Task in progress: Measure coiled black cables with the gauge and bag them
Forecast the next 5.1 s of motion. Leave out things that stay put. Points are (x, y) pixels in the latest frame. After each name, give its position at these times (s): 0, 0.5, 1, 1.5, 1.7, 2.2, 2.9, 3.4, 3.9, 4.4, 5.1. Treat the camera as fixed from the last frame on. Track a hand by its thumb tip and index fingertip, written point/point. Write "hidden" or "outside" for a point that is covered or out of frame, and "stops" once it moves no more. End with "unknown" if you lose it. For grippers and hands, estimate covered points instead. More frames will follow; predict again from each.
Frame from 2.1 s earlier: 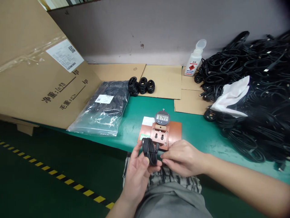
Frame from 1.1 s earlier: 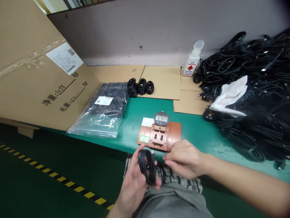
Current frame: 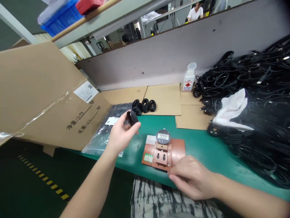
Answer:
coiled black cable: (132, 120) (155, 100) hidden hidden hidden hidden hidden hidden hidden hidden hidden
bundle of coiled black cables: (152, 106) (153, 106) (154, 106) (163, 104) (150, 158) outside (118, 186) (115, 191) (116, 192) (97, 169) (110, 149)
left hand: (139, 122)/(132, 110) (157, 102)/(153, 101) (157, 111)/(158, 102) (165, 115)/(168, 100) (158, 173)/(159, 142) outside/(133, 194) (119, 196)/(115, 176) (111, 197)/(116, 177) (119, 196)/(119, 176) (104, 171)/(94, 159) (115, 150)/(108, 139)
right hand: (173, 177)/(171, 183) (176, 172)/(174, 178) (175, 171)/(174, 177) (177, 169)/(177, 177) (176, 179)/(171, 179) outside/(121, 198) (117, 180)/(119, 171) (115, 214)/(112, 176) (119, 208)/(114, 180) (113, 180)/(109, 173) (117, 174)/(110, 158)

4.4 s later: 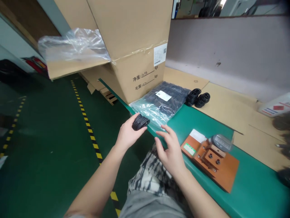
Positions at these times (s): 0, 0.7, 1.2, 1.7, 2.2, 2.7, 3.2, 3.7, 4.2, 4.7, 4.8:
bundle of coiled black cables: (140, 122) (154, 114) (161, 114) (162, 115) (161, 114) (160, 114) (163, 116) stops
bundle of coiled black cables: (203, 100) (203, 100) (203, 100) (203, 100) (203, 100) (203, 100) (203, 100) (203, 100) (211, 99) (222, 98) (219, 104)
left hand: (146, 127)/(141, 113) (158, 117)/(156, 105) (157, 123)/(161, 108) (159, 125)/(162, 107) (156, 119)/(160, 109) (157, 123)/(157, 108) (153, 122)/(154, 114) (193, 111)/(207, 96) (209, 104)/(209, 100) (222, 107)/(230, 98) (222, 115)/(236, 97)
right hand: (157, 139)/(155, 132) (155, 137)/(155, 121) (154, 138)/(155, 121) (153, 139)/(155, 122) (153, 139)/(155, 121) (153, 139)/(155, 122) (154, 139)/(155, 122) (156, 140)/(155, 127) (159, 138)/(156, 129) (158, 136)/(156, 128) (165, 137)/(163, 126)

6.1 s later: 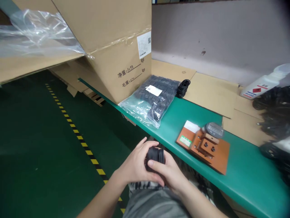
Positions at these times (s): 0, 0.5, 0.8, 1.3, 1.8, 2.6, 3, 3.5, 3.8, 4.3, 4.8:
bundle of coiled black cables: (155, 159) (158, 161) (161, 154) (153, 151) (137, 141) (133, 113) (144, 105) (147, 105) hidden hidden hidden
left hand: (163, 183)/(160, 145) (168, 186)/(162, 149) (169, 177)/(156, 135) (152, 164)/(147, 139) (135, 141)/(136, 133) (141, 114)/(132, 104) (147, 110)/(143, 98) (149, 108)/(149, 98) (149, 108)/(150, 101) stops
right hand: (148, 161)/(148, 151) (152, 164)/(150, 153) (155, 152)/(153, 145) (151, 148)/(148, 141) (139, 148)/(137, 141) (142, 169)/(140, 166) (140, 177)/(138, 173) (140, 182)/(137, 175) (165, 194)/(155, 173) (178, 90)/(186, 75) (176, 95)/(179, 85)

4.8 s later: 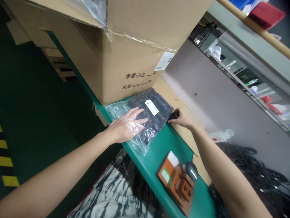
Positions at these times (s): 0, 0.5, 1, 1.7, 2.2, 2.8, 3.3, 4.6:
bundle of coiled black cables: hidden hidden (137, 124) (137, 123) (137, 124) (143, 126) stops
bundle of coiled black cables: (174, 116) (174, 118) (198, 140) outside outside outside outside outside
left hand: (143, 126)/(148, 120) (143, 127)/(143, 109) (138, 120)/(137, 107) (137, 117)/(140, 113) (139, 118)/(139, 112) outside/(171, 214) outside/(174, 217) outside/(161, 204)
right hand: (169, 121)/(174, 112) (168, 122)/(174, 112) (186, 143)/(200, 129) outside outside/(196, 209) outside outside outside/(166, 200)

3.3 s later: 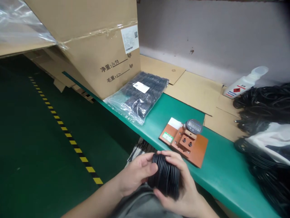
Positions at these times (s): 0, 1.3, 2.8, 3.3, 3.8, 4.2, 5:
bundle of coiled black cables: (164, 176) (158, 169) (156, 169) (151, 167) (150, 180) (146, 170) (133, 155)
left hand: (159, 166)/(167, 160) (159, 169)/(160, 155) (161, 174)/(163, 157) (154, 174)/(162, 155) (145, 180)/(163, 173) (147, 206)/(149, 151) (134, 167)/(135, 142)
right hand: (159, 189)/(165, 159) (148, 196)/(158, 150) (148, 184)/(155, 153) (150, 192)/(153, 145) (139, 201)/(142, 159) (137, 173)/(140, 158) (127, 146)/(130, 144)

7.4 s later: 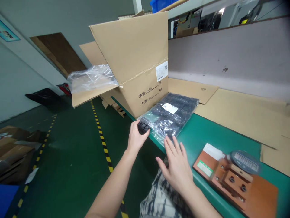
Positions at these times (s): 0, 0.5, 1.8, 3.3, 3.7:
bundle of coiled black cables: (143, 127) (146, 125) (147, 120) (149, 117) (149, 117)
left hand: (148, 129)/(141, 120) (150, 127)/(142, 118) (150, 127)/(142, 116) (149, 125)/(151, 125) (145, 119)/(148, 116)

